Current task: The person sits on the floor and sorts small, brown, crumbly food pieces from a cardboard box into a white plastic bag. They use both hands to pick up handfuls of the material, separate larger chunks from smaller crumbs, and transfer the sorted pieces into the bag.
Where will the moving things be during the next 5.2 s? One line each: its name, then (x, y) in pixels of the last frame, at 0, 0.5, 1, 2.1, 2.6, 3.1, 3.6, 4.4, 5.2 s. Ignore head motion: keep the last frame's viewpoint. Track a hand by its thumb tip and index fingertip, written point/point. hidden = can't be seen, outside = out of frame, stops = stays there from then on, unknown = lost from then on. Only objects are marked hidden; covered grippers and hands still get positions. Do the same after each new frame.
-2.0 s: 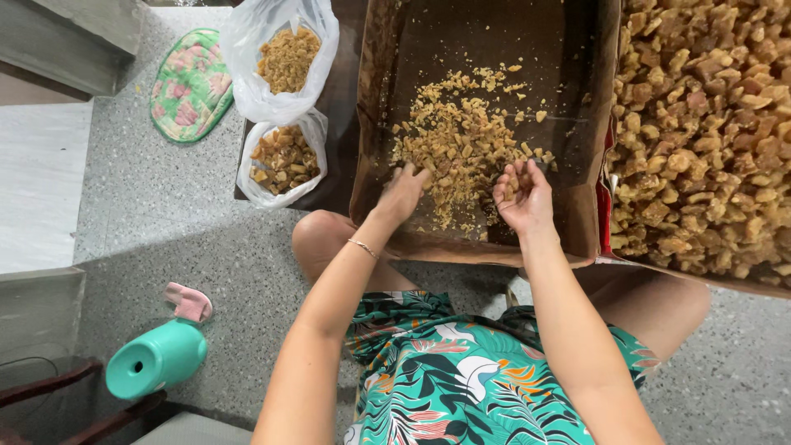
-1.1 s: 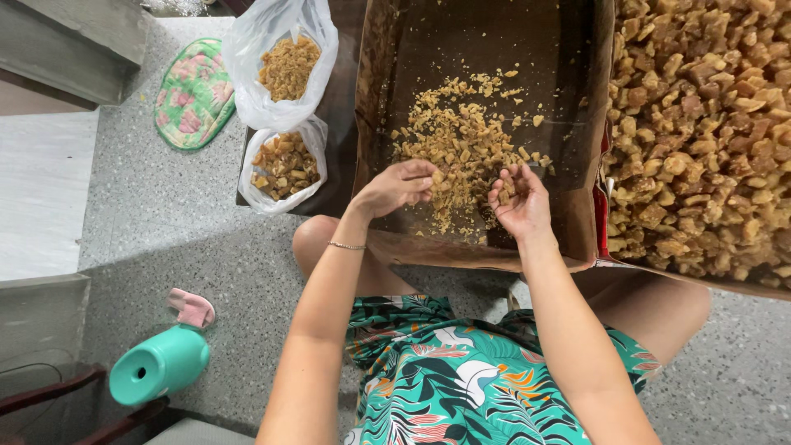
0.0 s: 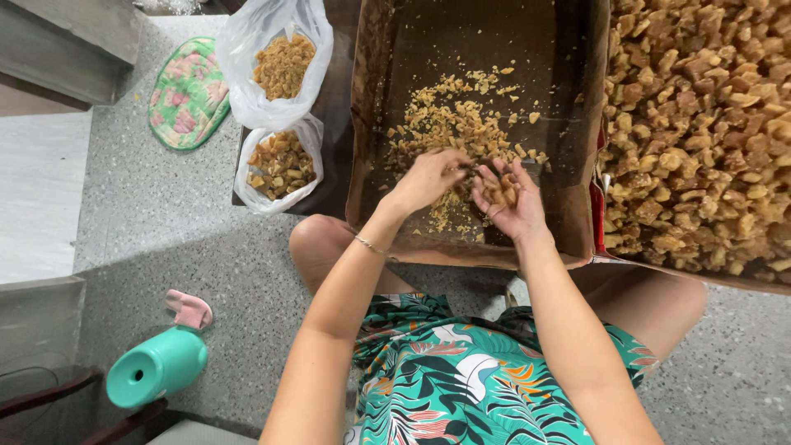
handful of brown food chunks: (501, 190) (503, 181) (490, 187) (512, 188) (510, 187) (510, 187) (509, 187) (508, 184) (519, 186)
left hand: (461, 174)/(464, 161) (434, 175)/(439, 170) (463, 158)/(470, 150) (419, 163)/(430, 158) (438, 178)/(429, 153) (418, 184)/(426, 166) (423, 190)/(431, 161) (457, 156)/(473, 137) (441, 162)/(453, 163)
right hand: (518, 161)/(498, 163) (539, 157)/(497, 149) (514, 160)/(486, 162) (525, 167)/(518, 169) (525, 165)/(516, 166) (523, 167)/(515, 167) (522, 168)/(515, 168) (527, 160)/(509, 161) (547, 163)/(526, 167)

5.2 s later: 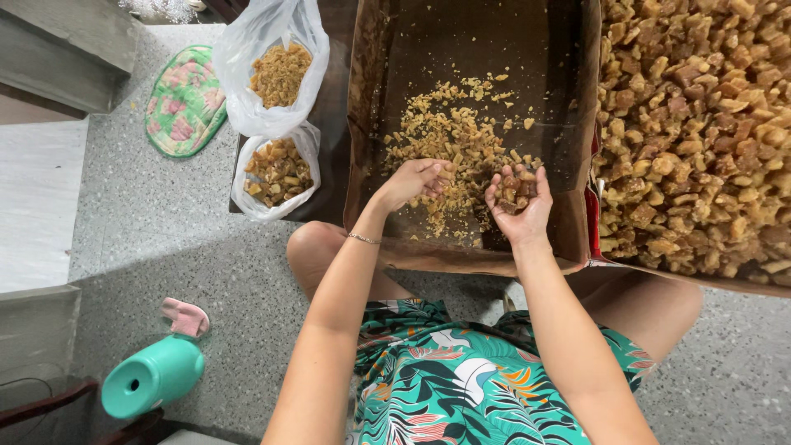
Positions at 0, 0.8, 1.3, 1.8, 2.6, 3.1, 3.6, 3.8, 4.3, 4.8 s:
handful of brown food chunks: (515, 189) (517, 188) (513, 190) (514, 189) (504, 191) (631, 161) hidden hidden hidden hidden
left hand: (437, 166)/(450, 167) (395, 144)/(402, 138) (416, 169)/(411, 165) (407, 156)/(425, 148) (496, 182)/(505, 164) (395, 163)/(394, 150) (392, 183)/(393, 177) (395, 173)/(405, 166) (426, 170)/(427, 162) (429, 178)/(422, 169)
right hand: (542, 167)/(522, 170) (544, 163)/(521, 167) (544, 167)/(520, 170) (543, 167)/(522, 171) (528, 165)/(502, 160) (673, 125)/(649, 131) unknown

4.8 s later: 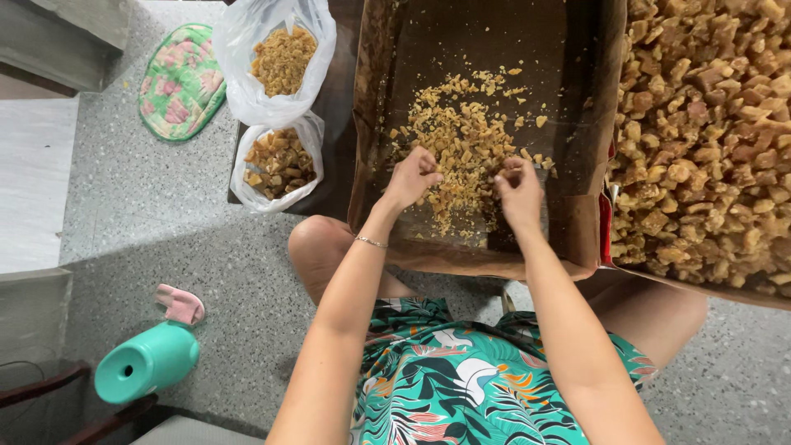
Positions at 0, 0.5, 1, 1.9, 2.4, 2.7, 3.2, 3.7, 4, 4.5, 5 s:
small handful of brown food chunks: hidden (531, 187) (536, 187) (535, 188) (531, 183) (541, 188) (539, 193) (514, 196) (526, 196) stops
left hand: (439, 177)/(432, 168) (475, 169)/(475, 159) (466, 176)/(479, 168) (495, 180)/(491, 172) (503, 173)/(512, 165) (491, 191)/(498, 181) (492, 194)/(492, 183) (495, 188)/(498, 185) (463, 143)/(466, 137) (462, 142)/(459, 144) (464, 160)/(465, 154)
right hand: (497, 177)/(503, 167) (545, 162)/(534, 167) (555, 165)/(544, 167) (554, 169)/(544, 171) (554, 163)/(541, 165) (557, 169)/(549, 172) (551, 174)/(546, 175) (526, 170)/(510, 179) (534, 172)/(525, 177) stops

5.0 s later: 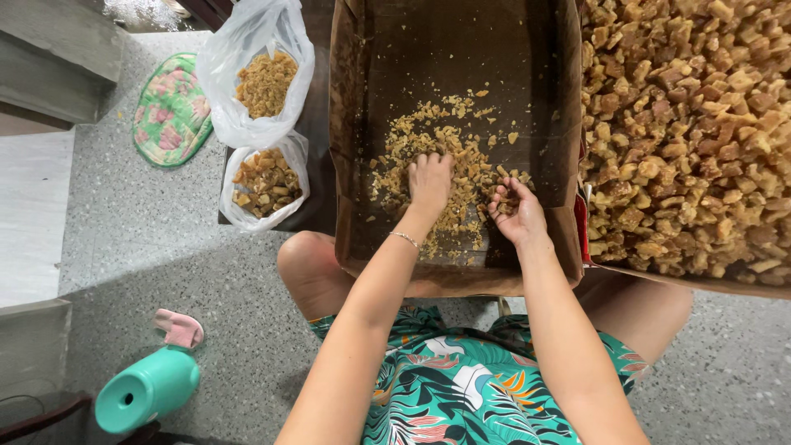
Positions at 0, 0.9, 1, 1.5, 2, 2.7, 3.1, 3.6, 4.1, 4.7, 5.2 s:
left hand: (444, 171)/(445, 165) (455, 186)/(442, 180) (455, 188)/(443, 181) (466, 188)/(465, 191) (449, 170)/(456, 160) (444, 167)/(447, 155) (450, 173)/(452, 163) (463, 179)/(460, 178) (411, 177)/(422, 167) (414, 180)/(414, 174) (416, 193)/(410, 184)
right hand: (514, 179)/(507, 181) (519, 175)/(506, 179) (520, 176)/(507, 178) (498, 178)/(487, 183) (519, 177)/(515, 182) stops

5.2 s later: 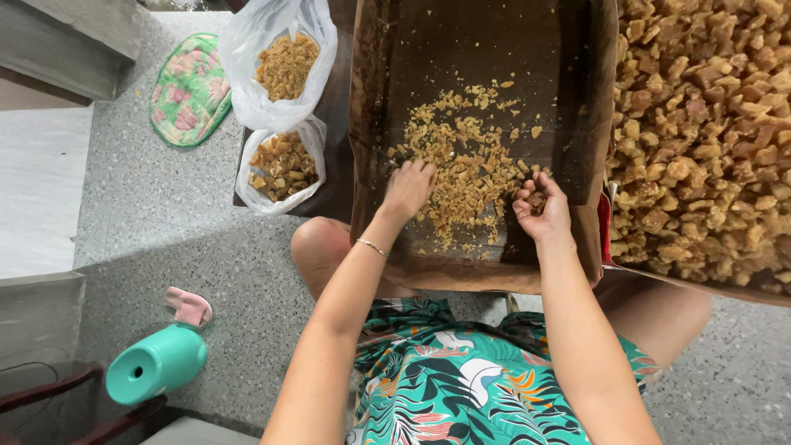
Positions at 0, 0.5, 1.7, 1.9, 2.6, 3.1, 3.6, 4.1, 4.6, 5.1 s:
left hand: (434, 183)/(429, 174) (429, 172)/(434, 169) (426, 192)/(423, 190) (438, 205)/(431, 197) (420, 188)/(422, 184) (428, 191)/(435, 186) (430, 184)/(437, 190) (502, 177)/(512, 161) (515, 197)/(516, 186) (481, 192)/(475, 201)

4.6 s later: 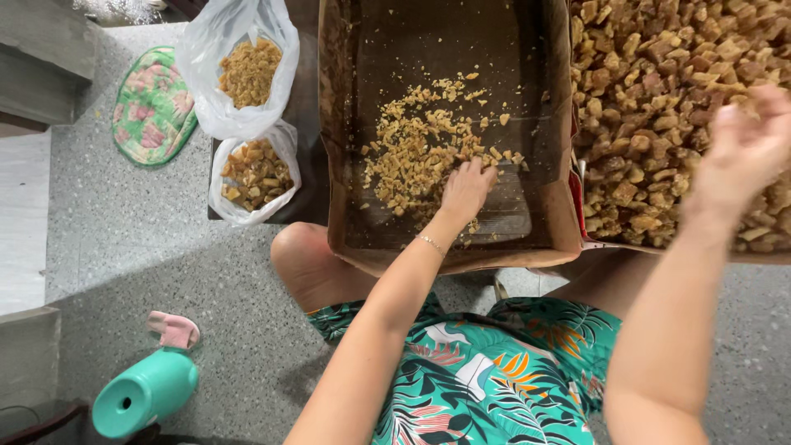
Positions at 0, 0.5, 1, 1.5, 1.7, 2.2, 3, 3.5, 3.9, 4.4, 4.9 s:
left hand: (490, 186)/(490, 176) (456, 185)/(451, 195) (428, 116)/(434, 115) (437, 130)/(439, 130) (440, 151)/(443, 146) (409, 142)/(411, 142) (454, 165)/(457, 164) (356, 139)/(363, 130) (396, 163)/(395, 154) (378, 155)/(387, 148) (400, 146)/(404, 145)
right hand: (711, 123)/(729, 112) (465, 202)/(465, 192) (488, 180)/(487, 176) (512, 161)/(491, 165) (507, 163)/(490, 164) (513, 164)/(504, 170) (474, 177)/(470, 162) (723, 115)/(719, 109) (525, 156)/(525, 146) (504, 176)/(503, 168) (501, 177)/(501, 170)

